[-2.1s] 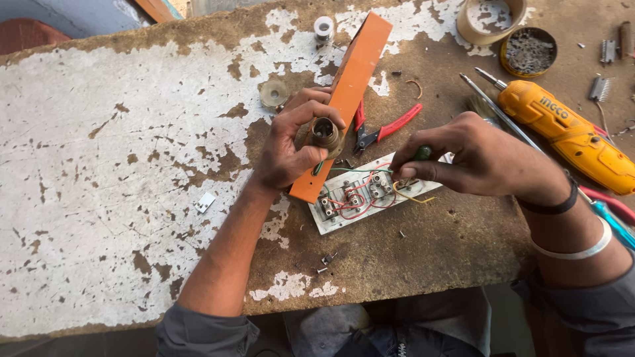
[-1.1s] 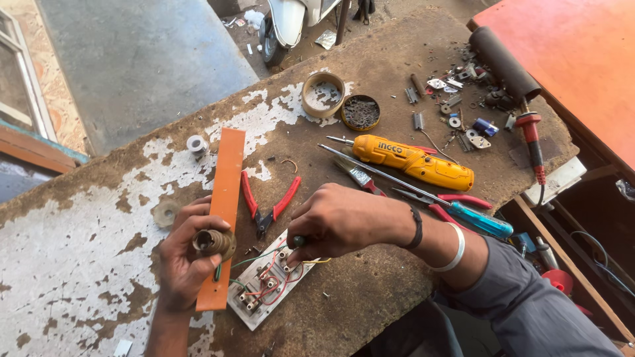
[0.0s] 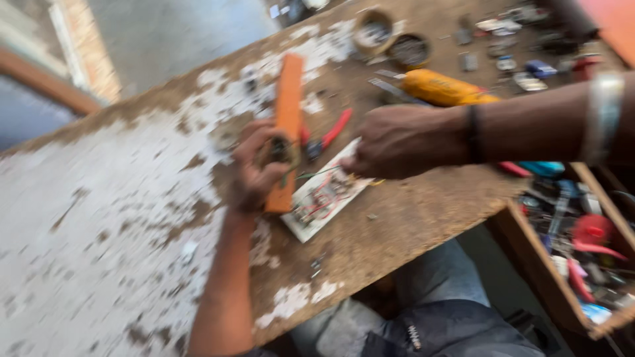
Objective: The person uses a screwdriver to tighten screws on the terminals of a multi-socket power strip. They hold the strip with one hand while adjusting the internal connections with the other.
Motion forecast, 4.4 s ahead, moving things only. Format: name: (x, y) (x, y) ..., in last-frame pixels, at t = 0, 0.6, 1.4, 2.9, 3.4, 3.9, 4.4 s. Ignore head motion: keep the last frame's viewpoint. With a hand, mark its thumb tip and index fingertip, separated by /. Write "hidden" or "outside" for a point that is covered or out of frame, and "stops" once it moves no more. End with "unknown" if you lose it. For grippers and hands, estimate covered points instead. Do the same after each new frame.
right hand: (361, 170)/(362, 157) (365, 173)/(395, 174) (395, 160)/(386, 150) (404, 153)/(373, 149) (422, 167)/(389, 154) (421, 165)/(380, 156) (419, 160)/(374, 158)

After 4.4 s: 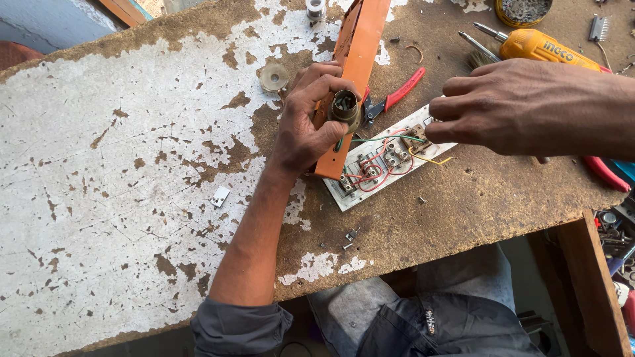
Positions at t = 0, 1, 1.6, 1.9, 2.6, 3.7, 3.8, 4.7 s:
orange casing with bulb holder: (353, 81) (353, 85) (337, 91) (333, 93) (325, 96) (280, 79) stops
white multi-socket panel: (396, 154) (396, 154) (396, 154) (396, 154) (399, 166) (396, 118) (383, 105) (338, 83)
small green screwdriver: hidden hidden (433, 146) (432, 142) (397, 132) hidden hidden (403, 135)
left hand: (339, 126)/(349, 97) (339, 130)/(347, 100) (333, 128)/(340, 100) (335, 126)/(340, 101) (324, 123)/(336, 96) (385, 166)/(354, 89) (389, 163)/(337, 85) (345, 126)/(326, 116)
right hand: (490, 138)/(434, 127) (436, 126)/(477, 142) (430, 155)/(419, 135) (429, 146)/(421, 140) (410, 133)/(403, 142) (466, 27)/(451, 38) (492, 22)/(481, 27) (381, 130)/(390, 114)

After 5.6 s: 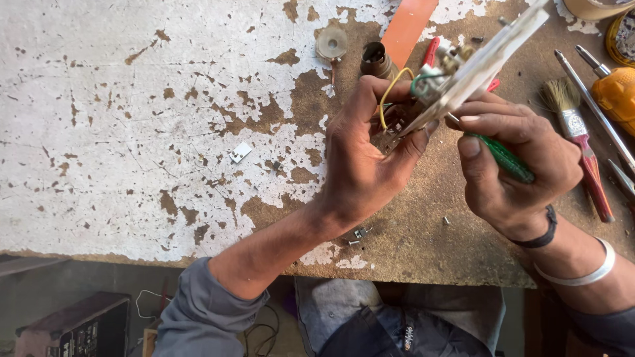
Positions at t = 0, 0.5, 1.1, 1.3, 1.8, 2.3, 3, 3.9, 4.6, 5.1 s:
white multi-socket panel: (458, 84) (439, 81) (443, 75) (440, 79) (436, 77) (443, 86) (457, 68) (430, 65) (422, 64) (424, 68)
small green screwdriver: (493, 149) (487, 120) (500, 135) (482, 147) (491, 128) (495, 116) (497, 125) (531, 130) (514, 121) (509, 126)
left hand: (433, 128)/(412, 110) (428, 119)/(408, 97) (425, 122)/(413, 93) (436, 126)/(417, 93) (429, 119)/(416, 89) (433, 132)/(418, 96) (436, 129)/(415, 96) (408, 101)/(403, 80) (397, 93)/(406, 79) (398, 96)/(409, 72)
right hand: (466, 131)/(471, 119) (498, 112)/(488, 114) (477, 128)/(478, 115) (457, 127)/(467, 120) (472, 117)/(466, 110) (489, 110)/(477, 108) (487, 118)/(475, 110) (525, 131)/(521, 112) (511, 117)/(504, 103) (503, 125)/(497, 108)

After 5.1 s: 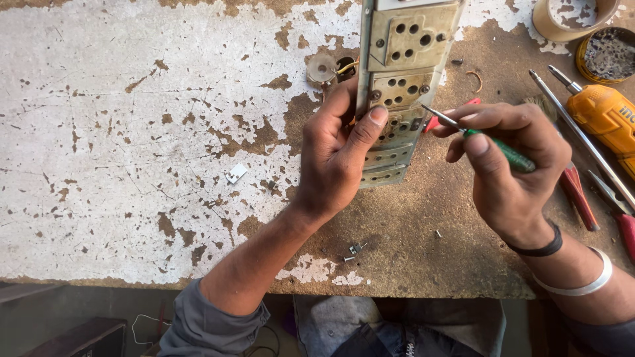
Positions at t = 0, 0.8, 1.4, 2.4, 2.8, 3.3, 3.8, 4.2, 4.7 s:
white multi-socket panel: (402, 89) (393, 84) (393, 87) (438, 76) (447, 76) (414, 65) (422, 87) (416, 85) (423, 95)
small green screwdriver: (483, 141) (471, 158) (470, 156) (458, 148) (456, 140) (454, 130) (452, 119) (458, 102) (452, 105)
left hand: (380, 115)/(390, 92) (375, 112)/(384, 107) (384, 117)/(384, 85) (408, 131)/(400, 90) (410, 133)/(402, 91) (393, 116)/(389, 83) (395, 127)/(381, 76) (411, 136)/(406, 91) (412, 152)/(395, 121)
right hand: (477, 141)/(472, 124) (454, 153)/(456, 146) (454, 147)/(456, 143) (433, 130)/(430, 115) (432, 133)/(428, 121) (429, 133)/(430, 119) (432, 123)/(434, 107) (441, 108)/(437, 87) (434, 110)/(453, 88)

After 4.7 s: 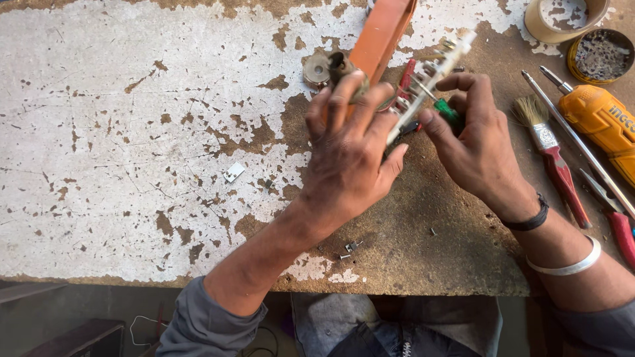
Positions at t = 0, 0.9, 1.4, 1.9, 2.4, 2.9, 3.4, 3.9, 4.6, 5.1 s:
orange casing with bulb holder: (372, 55) (356, 63) (347, 61) (351, 63) (360, 49) (362, 47) (368, 43) (368, 41) (393, 48) (393, 48)
white multi-socket panel: (415, 97) (404, 116) (379, 113) (384, 113) (391, 114) (390, 112) (389, 116) (392, 113) (401, 90) (420, 96)
small green screwdriver: (443, 107) (427, 114) (417, 140) (414, 143) (411, 146) (392, 151) (412, 153) (403, 141) (445, 134) (498, 124)
left hand: (406, 153)/(389, 123) (383, 127)/(383, 122) (357, 108)/(361, 103) (363, 128)/(369, 122) (370, 133)/(370, 127) (370, 130)/(368, 127) (375, 126)/(378, 119) (372, 121)/(375, 115) (367, 116)/(371, 103) (377, 122)/(387, 104)
right hand: (425, 112)/(444, 90) (433, 120)/(423, 129) (419, 145)/(419, 148) (409, 149)/(408, 137) (415, 155)/(410, 142) (396, 162)/(393, 149) (421, 139)/(404, 158) (410, 148)/(404, 150) (448, 136)/(456, 128) (483, 129)/(471, 112)

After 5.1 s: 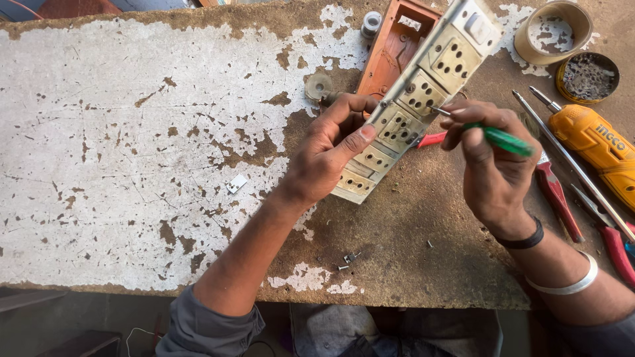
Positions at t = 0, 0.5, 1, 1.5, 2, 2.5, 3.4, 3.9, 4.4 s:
white multi-socket panel: (412, 107) (413, 110) (422, 112) (405, 110) (400, 114) (406, 117) (397, 90) (408, 93) (408, 95)
small green screwdriver: (486, 133) (447, 171) (434, 167) (421, 165) (429, 159) (424, 171) (455, 138) (463, 139) (434, 162)
left hand: (372, 131)/(381, 115) (370, 132)/(382, 115) (386, 144)/(390, 128) (383, 137)/(381, 123) (384, 137)/(380, 128) (387, 140)/(383, 132) (373, 122)/(371, 101) (388, 139)/(374, 110) (398, 139)/(377, 114)
right hand: (472, 137)/(461, 121) (421, 162)/(420, 154) (410, 163)/(409, 148) (394, 164)/(392, 146) (399, 162)/(399, 148) (394, 166)/(395, 154) (433, 138)/(427, 127) (444, 144)/(436, 129) (407, 158)/(406, 145)

